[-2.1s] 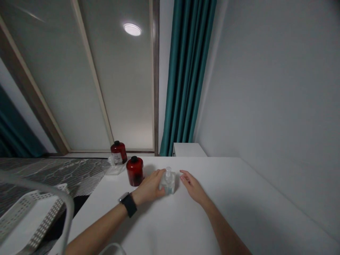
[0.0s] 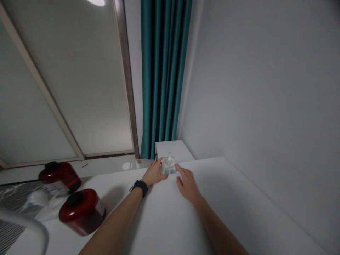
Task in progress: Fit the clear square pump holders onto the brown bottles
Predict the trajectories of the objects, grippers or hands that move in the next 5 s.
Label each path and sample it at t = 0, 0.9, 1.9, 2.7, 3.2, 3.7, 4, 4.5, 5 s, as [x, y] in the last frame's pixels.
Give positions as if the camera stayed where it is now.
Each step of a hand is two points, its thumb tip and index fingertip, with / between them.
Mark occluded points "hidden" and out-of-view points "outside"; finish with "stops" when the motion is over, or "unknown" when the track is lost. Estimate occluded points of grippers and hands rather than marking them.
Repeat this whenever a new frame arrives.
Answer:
clear square pump holder: [169, 165] [169, 165] [170, 166] [170, 166] [168, 166] [170, 163] [183, 163] stops
left hand: [166, 175]/[165, 160] [166, 175]/[164, 160] [166, 175]/[160, 155] [142, 211]/[150, 198] [97, 248]/[106, 247] outside outside outside [114, 254]/[123, 254]
right hand: [179, 178]/[174, 165] [179, 178]/[177, 163] [182, 175]/[180, 163] [168, 193]/[162, 183] [162, 180]/[161, 171] [168, 169]/[176, 159] [181, 170]/[187, 159] stops

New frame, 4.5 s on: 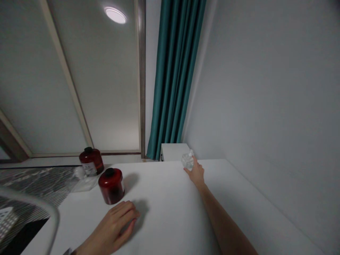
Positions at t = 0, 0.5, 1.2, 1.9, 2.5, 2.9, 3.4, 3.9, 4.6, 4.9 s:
brown bottle: [112, 186] [112, 186] [112, 186] [112, 186] [112, 186] [115, 179] [145, 162] stops
clear square pump holder: [83, 183] [83, 183] [83, 183] [83, 183] [83, 183] [83, 183] [83, 183] [83, 181] [72, 182] [70, 184]
white pump with tube: [79, 173] [79, 173] [79, 173] [79, 173] [79, 173] [79, 173] [79, 173] [82, 174] [62, 179] [60, 181]
left hand: [133, 219]/[140, 220] [133, 218]/[140, 219] [129, 207]/[135, 206] [123, 203]/[126, 204] [104, 194]/[104, 201] [92, 189]/[93, 195] [94, 188]/[94, 189] [87, 183]/[73, 178] [73, 186]/[54, 181] [70, 187]/[51, 182]
right hand: [186, 168]/[193, 157] [186, 167]/[193, 157] [154, 190]/[153, 179] [150, 202]/[143, 198] [134, 193]/[129, 183] [114, 176]/[118, 159] [142, 158]/[149, 147] [129, 176]/[126, 167] [90, 162]/[95, 149] [84, 161]/[93, 149]

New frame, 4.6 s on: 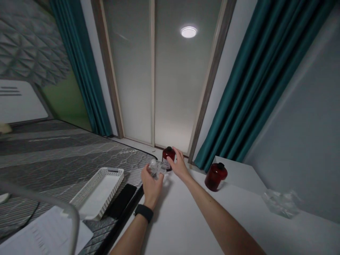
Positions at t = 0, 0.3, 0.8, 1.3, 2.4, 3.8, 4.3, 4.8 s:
brown bottle: [168, 158] [168, 158] [177, 168] [205, 196] [255, 253] outside [248, 253] outside
clear square pump holder: [157, 169] [156, 170] [163, 171] [184, 189] [209, 218] hidden [227, 228] [227, 228]
black bottle cap: [169, 149] [169, 149] [180, 157] [211, 184] [265, 239] hidden hidden [264, 244]
white pump with tube: [154, 165] [152, 165] [160, 166] [184, 181] [209, 210] hidden hidden [219, 212]
left hand: [158, 173]/[149, 164] [157, 173]/[148, 164] [164, 175]/[156, 164] [185, 194]/[180, 175] [199, 222]/[206, 202] [262, 239]/[268, 237] [257, 237]/[255, 232] [230, 248]/[251, 245]
right hand: [169, 157]/[172, 147] [164, 155]/[169, 146] [175, 164]/[179, 154] [203, 193]/[206, 178] [266, 254]/[257, 221] outside/[257, 212] [249, 251]/[254, 213] outside/[260, 221]

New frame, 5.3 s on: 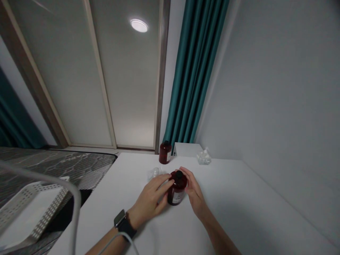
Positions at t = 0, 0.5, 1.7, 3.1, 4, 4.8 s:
black bottle cap: [179, 174] [179, 175] [179, 174] [180, 173] [188, 179] [189, 182]
right hand: [185, 187]/[181, 169] [186, 185]/[183, 169] [185, 181]/[181, 170] [178, 176]/[178, 168] [189, 181]/[185, 177] [192, 180]/[187, 174]

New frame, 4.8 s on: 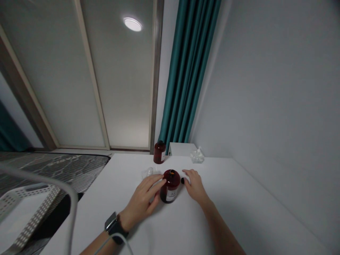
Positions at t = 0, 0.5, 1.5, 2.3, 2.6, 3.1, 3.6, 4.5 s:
brown bottle: [171, 186] [170, 187] [165, 167] stops
clear square pump holder: [150, 175] [150, 175] [146, 179] [147, 181] [147, 182] [148, 187] stops
white pump with tube: [151, 171] [151, 171] [148, 173] [149, 174] [150, 174] [151, 182] stops
left hand: [156, 191]/[167, 181] [141, 172]/[141, 163] [146, 184]/[145, 171] [147, 185]/[147, 172] [148, 187]/[149, 172] [151, 187]/[154, 176] [153, 188]/[152, 184] [152, 192]/[154, 180]
right hand: [186, 178]/[181, 173] [175, 181]/[177, 169] [161, 166]/[169, 155] [166, 173]/[166, 165] [155, 192]/[160, 167] [152, 199]/[155, 172] [151, 201]/[153, 174] [153, 199]/[154, 180]

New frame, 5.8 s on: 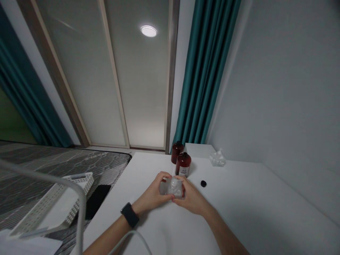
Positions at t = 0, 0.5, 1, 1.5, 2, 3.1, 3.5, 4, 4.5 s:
white pump with tube: [174, 182] [174, 181] [174, 181] [175, 180] [176, 182] [183, 177] [187, 175] stops
right hand: [174, 200]/[173, 179] [174, 200]/[173, 180] [174, 200]/[173, 180] [182, 196]/[175, 180] [177, 187]/[174, 178] [186, 177]/[183, 168] [189, 175]/[188, 166] stops

